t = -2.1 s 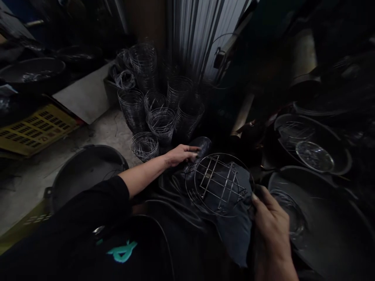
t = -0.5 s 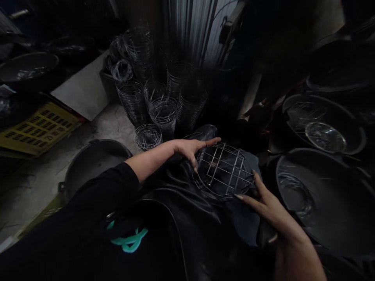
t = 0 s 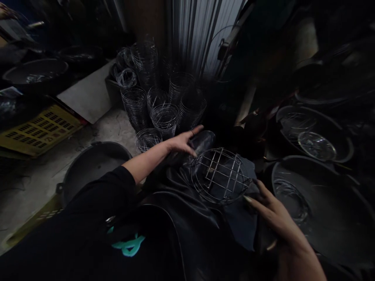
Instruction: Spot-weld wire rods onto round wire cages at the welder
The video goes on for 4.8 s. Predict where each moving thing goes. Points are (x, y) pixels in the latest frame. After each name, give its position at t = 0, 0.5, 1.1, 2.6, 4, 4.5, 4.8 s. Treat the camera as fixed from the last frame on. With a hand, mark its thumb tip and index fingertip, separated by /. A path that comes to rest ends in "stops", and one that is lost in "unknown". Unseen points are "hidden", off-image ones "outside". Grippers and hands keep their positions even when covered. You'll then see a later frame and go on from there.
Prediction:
round wire cage: (220, 176) (227, 167) (222, 169) (222, 173) (219, 165) (219, 166) (220, 171)
thin wire ring: hidden (245, 167) (227, 165) (225, 171) hidden hidden hidden
left hand: (195, 153)/(203, 126) (219, 199)/(238, 208) (214, 146)/(221, 135) (213, 148)/(216, 135) (210, 142)/(209, 133) (206, 142)/(207, 136) (207, 148)/(209, 141)
right hand: (246, 194)/(255, 178) (250, 177)/(252, 167) (246, 171)/(253, 159) (247, 182)/(253, 176) unknown

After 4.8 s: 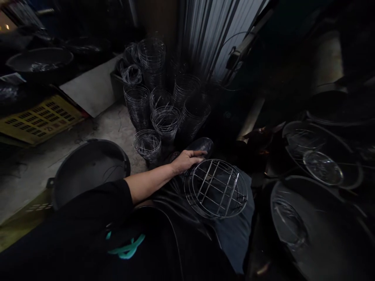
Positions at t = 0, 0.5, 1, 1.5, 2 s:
left hand: (205, 161)/(208, 154) (207, 157)/(209, 154) (207, 164)/(214, 152) (207, 169)/(216, 152) (188, 176)/(212, 161)

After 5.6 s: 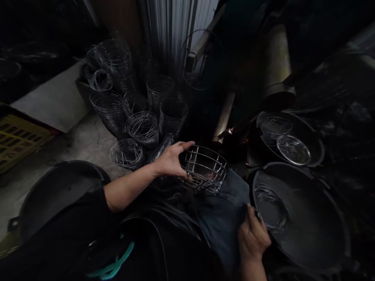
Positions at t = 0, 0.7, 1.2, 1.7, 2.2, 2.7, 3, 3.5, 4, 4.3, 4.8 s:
round wire cage: (204, 169) (211, 170) (210, 172) (199, 183) (203, 183) (215, 162) (221, 149) (222, 144) (224, 137) (221, 134) (210, 157)
left hand: (193, 180)/(195, 141) (203, 183)/(206, 148) (204, 183)/(206, 150) (187, 183)/(200, 161) (187, 199)/(198, 159) (205, 176)/(207, 140) (210, 163)/(212, 129) (210, 154)/(213, 122) (213, 145)/(213, 114) (213, 143)/(209, 109) (199, 167)/(200, 131)
right hand: (251, 211)/(248, 203) (212, 181)/(206, 178) (215, 184)/(209, 181) (204, 197)/(201, 194) (205, 199)/(201, 195) (219, 177)/(214, 175) (225, 162)/(220, 160) (225, 150)/(222, 149) (241, 142)/(243, 134) (228, 163)/(227, 155) (205, 187)/(199, 179)

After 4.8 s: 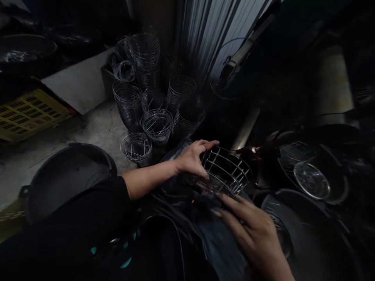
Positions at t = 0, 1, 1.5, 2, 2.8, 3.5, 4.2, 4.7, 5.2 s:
round wire cage: (226, 172) (247, 162) (243, 155) (243, 152) (222, 179) (240, 169) (246, 162) (244, 156) (244, 150)
left hand: (212, 179)/(219, 142) (236, 168)/(241, 135) (240, 159)/(243, 129) (241, 152)/(245, 123) (210, 189)/(222, 152) (229, 179)/(238, 145) (234, 170)/(242, 137) (239, 160)/(244, 132) (238, 152)/(248, 123)
right hand: (220, 204)/(214, 193) (246, 170)/(241, 165) (248, 159)/(244, 155) (249, 178)/(252, 168) (218, 189)/(212, 188) (238, 185)/(231, 178) (243, 171)/(238, 167) (246, 161)/(244, 157) (251, 174)/(255, 166)

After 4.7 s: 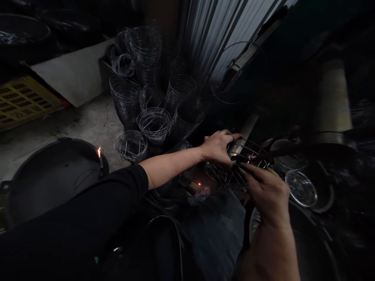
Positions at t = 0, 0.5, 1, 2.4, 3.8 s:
round wire cage: (240, 164) (240, 158) (232, 167) (229, 180) (240, 158)
left hand: (235, 167)/(242, 139) (235, 159)/(246, 129) (213, 172)/(215, 138) (218, 190)/(230, 156) (232, 159)/(243, 131)
right hand: (242, 169)/(240, 165) (246, 183)/(250, 175) (213, 214)/(214, 194) (226, 195)/(220, 187) (247, 185)/(253, 173)

